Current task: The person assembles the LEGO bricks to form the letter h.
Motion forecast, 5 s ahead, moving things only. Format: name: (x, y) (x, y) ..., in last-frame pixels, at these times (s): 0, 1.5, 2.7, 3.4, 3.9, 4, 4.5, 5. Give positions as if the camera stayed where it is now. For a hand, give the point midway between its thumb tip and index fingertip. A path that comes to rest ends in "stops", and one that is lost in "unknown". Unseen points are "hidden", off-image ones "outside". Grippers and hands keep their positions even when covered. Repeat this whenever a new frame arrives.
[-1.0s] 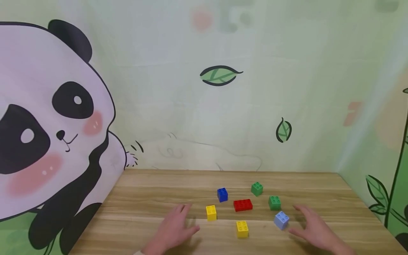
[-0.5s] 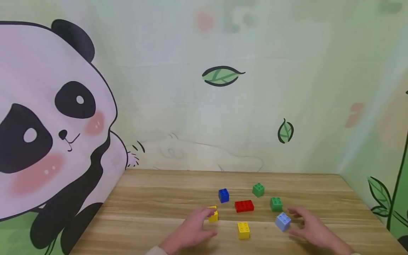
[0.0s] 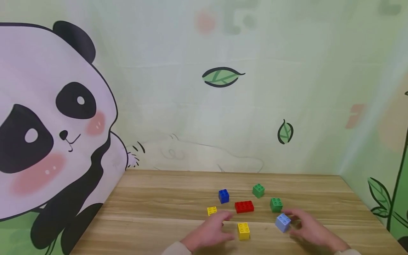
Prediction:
light blue square brick: (283, 222) (282, 223) (258, 224) (243, 227) (239, 230) (237, 230) (235, 230) (232, 231)
yellow square brick: (244, 231) (243, 232) (235, 237) (234, 238) (231, 240) (231, 240) (231, 241) (231, 243)
left hand: (231, 218) (238, 224) (230, 228) (229, 229) (227, 229) stops
right hand: (275, 214) (271, 215) (249, 214) (235, 220) (231, 222) (230, 222) (227, 223) (224, 222)

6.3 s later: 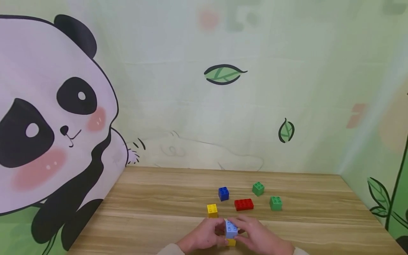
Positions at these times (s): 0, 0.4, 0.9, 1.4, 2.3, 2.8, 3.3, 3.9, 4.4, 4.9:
light blue square brick: (231, 229) (231, 229) (231, 229) (231, 229) (231, 230) (231, 230) (231, 229) (222, 229) (196, 221) (180, 210)
yellow square brick: (231, 242) (231, 242) (231, 242) (231, 242) (231, 242) (232, 242) (233, 243) (223, 243) (198, 233) (183, 221)
left hand: (225, 228) (223, 227) (224, 226) (224, 227) (224, 228) (225, 229) (228, 229) (220, 228) (197, 220) (183, 209)
right hand: (224, 220) (224, 220) (223, 220) (223, 220) (223, 221) (223, 222) (225, 223) (232, 219) (247, 212) (260, 205)

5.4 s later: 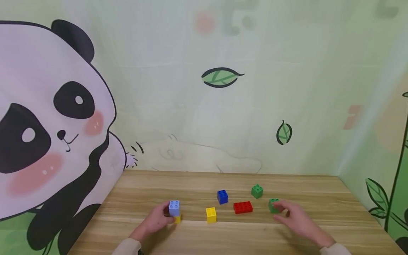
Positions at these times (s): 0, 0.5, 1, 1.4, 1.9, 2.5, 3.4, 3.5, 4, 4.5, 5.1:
green square brick: (273, 206) (273, 206) (273, 206) (273, 206) (273, 206) (274, 205) (274, 206) (273, 206) (264, 204) (244, 205) (226, 206)
left hand: (176, 205) (177, 196) (190, 192) (205, 198) (211, 205) (211, 206) (212, 209) (212, 209) (211, 209) (213, 209) (213, 206)
right hand: (264, 204) (266, 201) (268, 197) (268, 196) (266, 195) (266, 196) (266, 197) (265, 197) (256, 195) (238, 196) (222, 197)

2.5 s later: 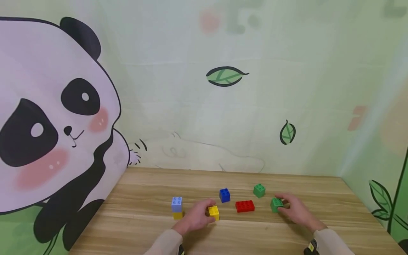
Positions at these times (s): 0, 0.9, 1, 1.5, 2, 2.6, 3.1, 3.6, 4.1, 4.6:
green square brick: (277, 205) (277, 205) (276, 205) (267, 204) (247, 204) (229, 204) (223, 204) (221, 204) stops
right hand: (268, 195) (268, 196) (267, 196) (258, 195) (240, 195) (224, 196) (218, 196) (216, 196) stops

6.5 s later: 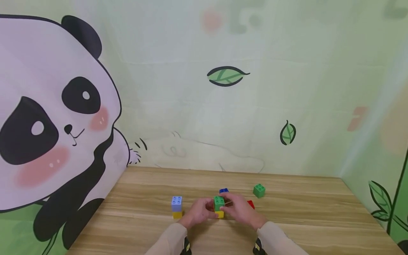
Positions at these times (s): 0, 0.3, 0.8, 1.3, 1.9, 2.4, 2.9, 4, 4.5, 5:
left hand: (216, 205) (216, 204) (216, 204) (217, 204) (215, 203) (208, 197) (197, 192) (180, 194) stops
right hand: (215, 196) (215, 196) (215, 196) (215, 197) (217, 195) (225, 195) (237, 196) (240, 197) (237, 197) (237, 199)

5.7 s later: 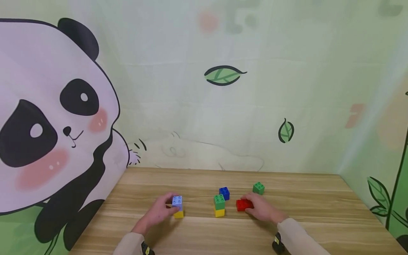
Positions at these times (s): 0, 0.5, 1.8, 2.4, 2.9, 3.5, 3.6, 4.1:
light blue square brick: (177, 203) (184, 206) (212, 216) (218, 221) (219, 226) stops
yellow square brick: (178, 214) (185, 218) (213, 230) (218, 234) (219, 238) stops
red rectangular brick: (245, 205) (248, 205) (241, 208) (235, 213) (229, 219) stops
left hand: (180, 196) (187, 199) (213, 210) (218, 215) stops
right hand: (237, 198) (240, 199) (233, 201) (225, 206) (220, 212) stops

